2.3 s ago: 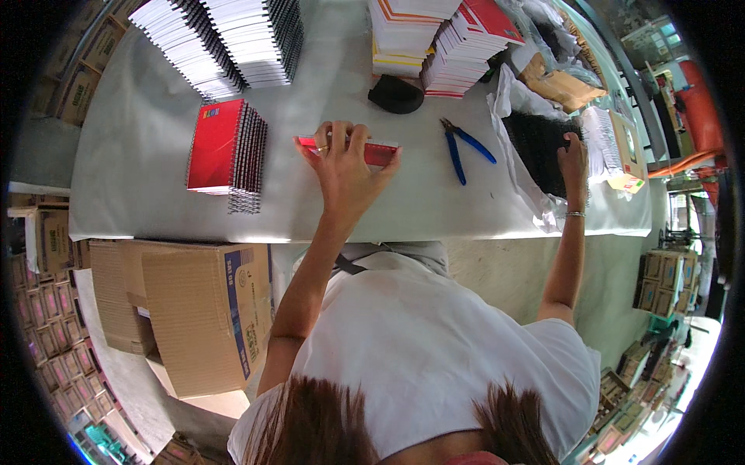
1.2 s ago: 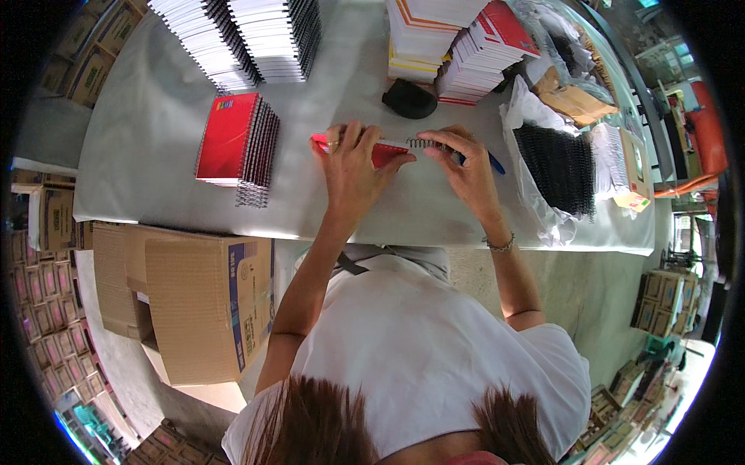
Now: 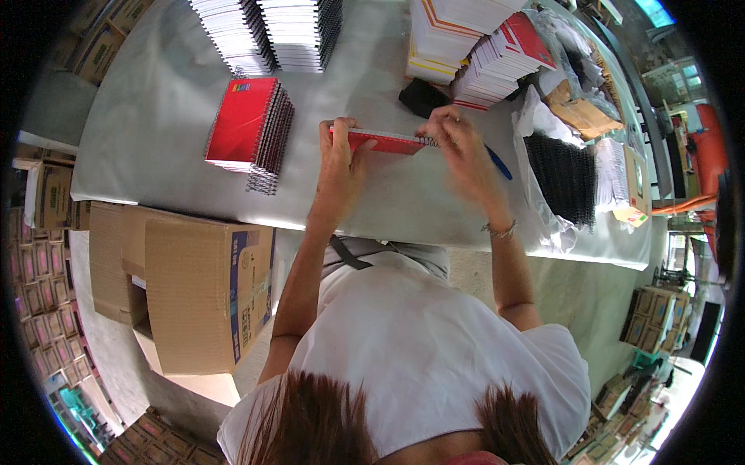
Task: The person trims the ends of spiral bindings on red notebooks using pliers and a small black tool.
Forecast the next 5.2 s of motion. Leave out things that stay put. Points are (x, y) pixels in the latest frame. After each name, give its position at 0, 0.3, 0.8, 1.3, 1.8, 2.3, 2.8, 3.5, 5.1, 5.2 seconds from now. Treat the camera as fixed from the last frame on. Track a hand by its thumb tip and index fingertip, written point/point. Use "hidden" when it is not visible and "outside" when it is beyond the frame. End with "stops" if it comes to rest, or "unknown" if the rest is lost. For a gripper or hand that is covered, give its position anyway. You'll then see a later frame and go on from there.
red notebook: (378, 142) (375, 155) (372, 154) (374, 153) (403, 171) (405, 178) (399, 179) (401, 181) (398, 165) (398, 166)
black spiral coil: (459, 153) (449, 176) (445, 195) (441, 185) (455, 209) (455, 207) (444, 204) (428, 188) (406, 151) (406, 150)
small black rounded tool: (424, 98) (426, 101) (454, 170) (429, 161) (429, 157) (456, 178) (439, 169) (423, 168) (428, 130) (428, 130)
blue-handled pliers: (489, 157) (489, 157) (489, 157) (489, 157) (489, 157) (489, 157) (489, 157) (489, 157) (379, 206) (379, 206)
left hand: (370, 143)/(356, 124) (369, 158)/(351, 127) (392, 173)/(342, 109) (393, 168)/(344, 109) (390, 166)/(373, 123) (409, 186)/(397, 154) (408, 190)/(379, 137) (406, 190)/(380, 138) (368, 171)/(372, 154) (367, 171)/(372, 154)
right hand: (428, 136)/(425, 126) (426, 117)/(431, 108) (467, 167)/(460, 171) (435, 162)/(441, 170) (435, 160)/(446, 168) (482, 163)/(471, 178) (462, 189)/(466, 191) (444, 193)/(452, 187) (379, 229)/(387, 179) (378, 229)/(386, 179)

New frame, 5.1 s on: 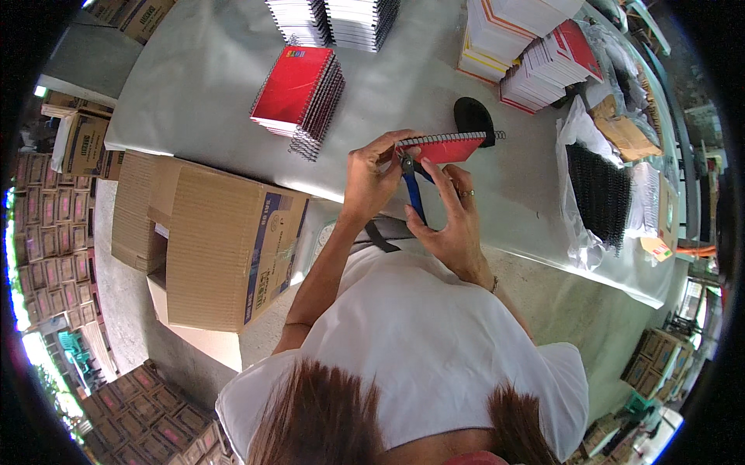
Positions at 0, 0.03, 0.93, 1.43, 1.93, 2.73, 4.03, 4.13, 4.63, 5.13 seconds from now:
red notebook: (442, 148) (442, 148) (308, 67) (291, 81) (298, 78) (287, 81) stops
red notebook: (580, 49) (580, 49) (580, 49) (580, 49) (580, 49) (628, 83) (420, 132) stops
black spiral coil: (451, 137) (451, 136) (281, 49) (263, 73) hidden hidden hidden hidden hidden hidden
black spiral coil: hidden hidden hidden hidden hidden hidden (546, 158) (520, 160) (500, 159) (501, 159)
blue-handled pliers: (418, 185) (418, 185) (517, 157) (521, 162) stops
left hand: (411, 151)/(417, 136) (410, 151)/(416, 135) (273, 80)/(271, 81) (254, 92)/(250, 96) (325, 89)/(273, 55) (445, 70)/(428, 14) (459, 155)/(436, 128) stops
right hand: (413, 210)/(429, 160) (413, 210)/(428, 160) (509, 167)/(518, 146) (512, 167)/(527, 148) (573, 114)/(585, 96) (615, 93)/(621, 90) (527, 150)/(529, 136) (499, 154)/(500, 138) (476, 157)/(478, 141) (475, 154)/(477, 143)

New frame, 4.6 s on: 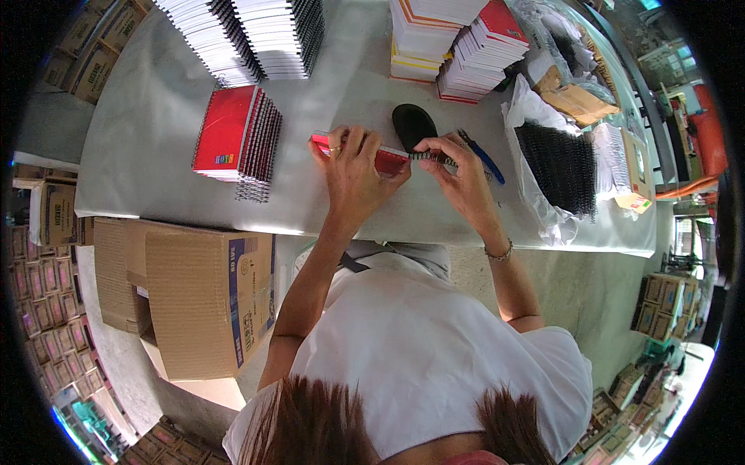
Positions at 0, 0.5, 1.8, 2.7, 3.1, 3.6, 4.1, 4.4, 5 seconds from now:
black spiral coil: (446, 160) (447, 160) (447, 154) (443, 152) (448, 177) (424, 190) (422, 198) (416, 201) (429, 202)
small black rounded tool: (414, 127) (414, 127) (414, 127) (414, 127) (414, 127) (408, 123) (421, 173) (405, 162) (404, 163)
left hand: (402, 167)/(380, 144) (400, 163)/(378, 141) (400, 155)/(382, 140) (384, 158)/(382, 129) (379, 154)/(349, 131) (374, 173)/(321, 112) (378, 179)/(316, 116) (377, 178)/(324, 118) (377, 177)/(328, 120)
right hand: (421, 163)/(420, 147) (420, 161)/(420, 149) (418, 151)/(415, 136) (402, 149)/(409, 137) (406, 147)/(401, 136) (421, 149)/(422, 126) (450, 172)/(437, 172) (416, 183)/(422, 179) (415, 160)/(420, 167)

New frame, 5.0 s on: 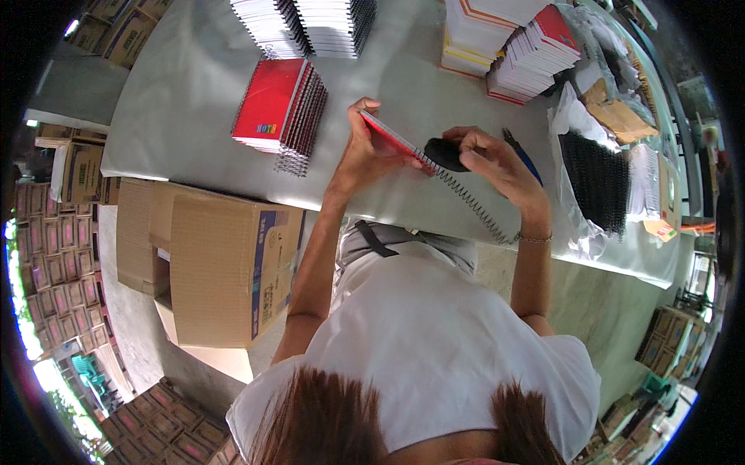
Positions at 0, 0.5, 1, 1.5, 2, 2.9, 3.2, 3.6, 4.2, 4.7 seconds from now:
red notebook: (397, 142) (401, 147) (408, 150) (405, 152) (402, 153) (393, 154) (384, 154) (398, 152) (405, 130) (416, 134)
black spiral coil: (467, 196) (469, 184) (456, 186) (452, 190) (454, 190) (427, 176) (409, 165) (415, 162) (416, 122) (431, 126)
small black rounded tool: (448, 155) (444, 138) (441, 149) (440, 143) (446, 132) (421, 140) (411, 132) (420, 128) (436, 117) (436, 117)
blue-handled pliers: (516, 156) (516, 156) (516, 156) (516, 156) (516, 156) (516, 156) (516, 156) (516, 156) (516, 156) (473, 169)
left hand: (417, 165)/(374, 103) (414, 166)/(370, 107) (411, 161)/(388, 119) (406, 163)/(389, 127) (403, 160)/(384, 120) (397, 164)/(374, 103) (391, 151)/(374, 101) (403, 162)/(386, 104) (395, 134)/(373, 106) (392, 134)/(389, 120)
right hand: (459, 153)/(463, 160) (458, 154)/(459, 156) (461, 149)/(460, 163) (442, 152)/(451, 156) (440, 143)/(457, 147) (427, 138)/(439, 145) (413, 135)/(429, 143) (428, 124)/(426, 138) (474, 123)/(500, 106) (457, 181)/(479, 151)

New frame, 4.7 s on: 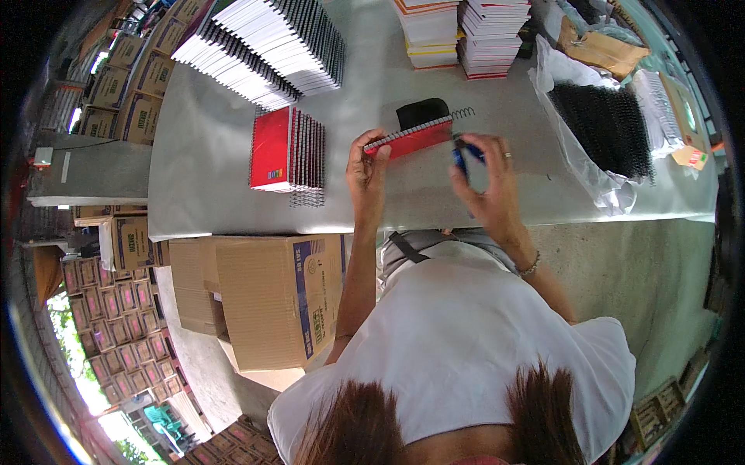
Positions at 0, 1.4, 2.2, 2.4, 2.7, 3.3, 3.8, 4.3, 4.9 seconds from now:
red notebook: (409, 139) (410, 135) (266, 150) (272, 149) (277, 150) (278, 144) (268, 148) stops
red notebook: outside outside outside outside outside outside outside outside (396, 145)
blue-handled pliers: (466, 157) (408, 197) (513, 132) stops
left hand: (386, 147)/(380, 134) (382, 158)/(382, 140) (267, 105)/(289, 94) (284, 103)/(301, 97) (286, 109)/(303, 103) (314, 150)/(259, 115) (309, 131)/(243, 99) (424, 73)/(376, 23) (383, 155)/(393, 131)
right hand: (454, 173)/(466, 137) (411, 166)/(395, 170) (501, 130)/(502, 112) (501, 130)/(501, 111) (501, 130)/(501, 111) (514, 90)/(515, 72) outside (563, 20)/(559, 28) (598, 108)/(609, 98)

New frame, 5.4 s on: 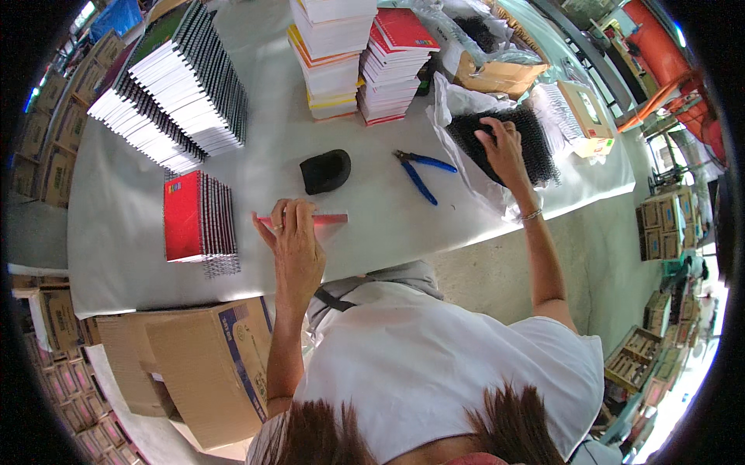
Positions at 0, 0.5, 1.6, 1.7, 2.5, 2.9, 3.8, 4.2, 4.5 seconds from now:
black spiral coil: hidden hidden (382, 198) (383, 199) (381, 183) (382, 181) (373, 222) (366, 216) (388, 227)
small black rounded tool: (325, 171) (325, 171) (325, 171) (325, 171) (325, 171) (325, 171) (344, 203) (345, 201) (363, 207)
left hand: (307, 234)/(313, 208) (355, 221)/(324, 199) (350, 215)/(326, 205) (350, 214)/(326, 204) (336, 209)/(321, 192) (313, 211)/(282, 190) (327, 228)/(257, 189) (328, 227)/(261, 184) (332, 228)/(263, 184)
right hand: (477, 139)/(484, 120) (483, 134)/(480, 123) (367, 207)/(359, 198) (368, 207)/(360, 198) (349, 199)/(351, 187) (345, 201)/(348, 192) (364, 193)/(383, 194) (347, 197)/(370, 199) (358, 193)/(376, 202)

